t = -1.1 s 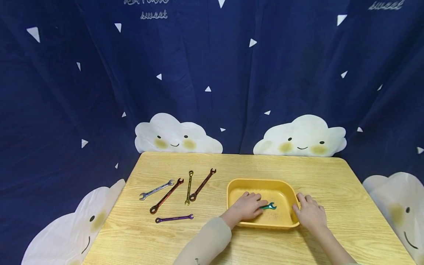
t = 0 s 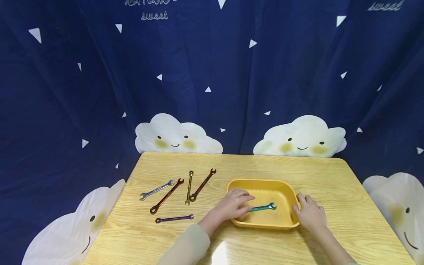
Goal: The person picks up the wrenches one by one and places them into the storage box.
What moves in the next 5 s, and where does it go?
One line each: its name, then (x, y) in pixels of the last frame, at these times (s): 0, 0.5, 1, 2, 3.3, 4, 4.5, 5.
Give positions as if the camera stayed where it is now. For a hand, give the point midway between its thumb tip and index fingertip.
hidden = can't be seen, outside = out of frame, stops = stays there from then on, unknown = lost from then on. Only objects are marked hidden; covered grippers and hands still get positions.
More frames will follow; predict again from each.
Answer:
left hand: (255, 203) (244, 201) (231, 201) (208, 205) (192, 213) (189, 216) stops

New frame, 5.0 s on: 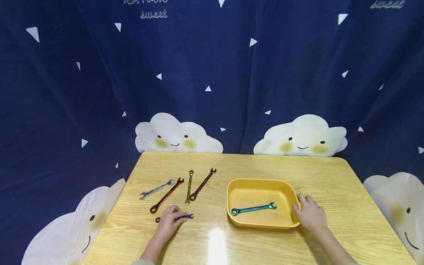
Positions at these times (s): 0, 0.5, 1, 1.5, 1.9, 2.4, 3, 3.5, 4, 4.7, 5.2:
purple wrench: (174, 218) (174, 218) (175, 218) (175, 219) (174, 219) (174, 218) (176, 216) (180, 214) (182, 211) (190, 208) (197, 204)
left hand: (190, 218) (190, 218) (190, 217) (190, 217) (190, 217) (190, 216) (192, 215) (195, 211) (199, 210) (205, 206) (213, 202)

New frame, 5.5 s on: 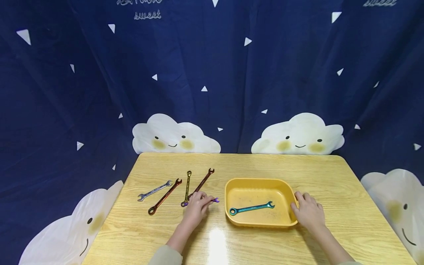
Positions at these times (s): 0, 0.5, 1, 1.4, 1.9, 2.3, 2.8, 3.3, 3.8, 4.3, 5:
purple wrench: (200, 202) (210, 199) (219, 199) (226, 199) (233, 198) (241, 198) (247, 200) (253, 203) stops
left hand: (216, 201) (225, 199) (235, 200) (242, 200) (249, 200) (257, 201) (264, 204) (269, 207) stops

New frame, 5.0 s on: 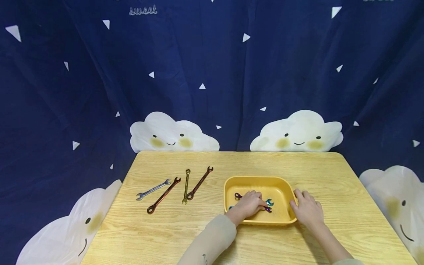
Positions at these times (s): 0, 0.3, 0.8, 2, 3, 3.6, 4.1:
left hand: (268, 208) (268, 209) (268, 209) (269, 209) (263, 198) (253, 186) (243, 179)

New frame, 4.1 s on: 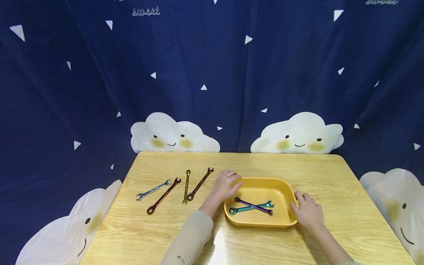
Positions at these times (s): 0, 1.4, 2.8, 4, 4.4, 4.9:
left hand: (244, 180) (225, 176) (211, 175) (209, 177) stops

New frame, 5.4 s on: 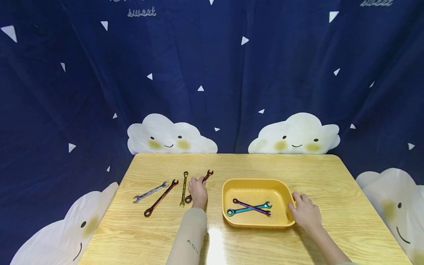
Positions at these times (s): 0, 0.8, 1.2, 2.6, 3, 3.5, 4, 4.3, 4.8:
dark red wrench: (199, 185) (200, 186) (199, 186) (206, 181) (210, 178) (217, 177) (225, 177) (230, 178) (240, 180)
left hand: (208, 179) (208, 179) (208, 180) (215, 175) (218, 173) (227, 172) (235, 173) (241, 174) (250, 178)

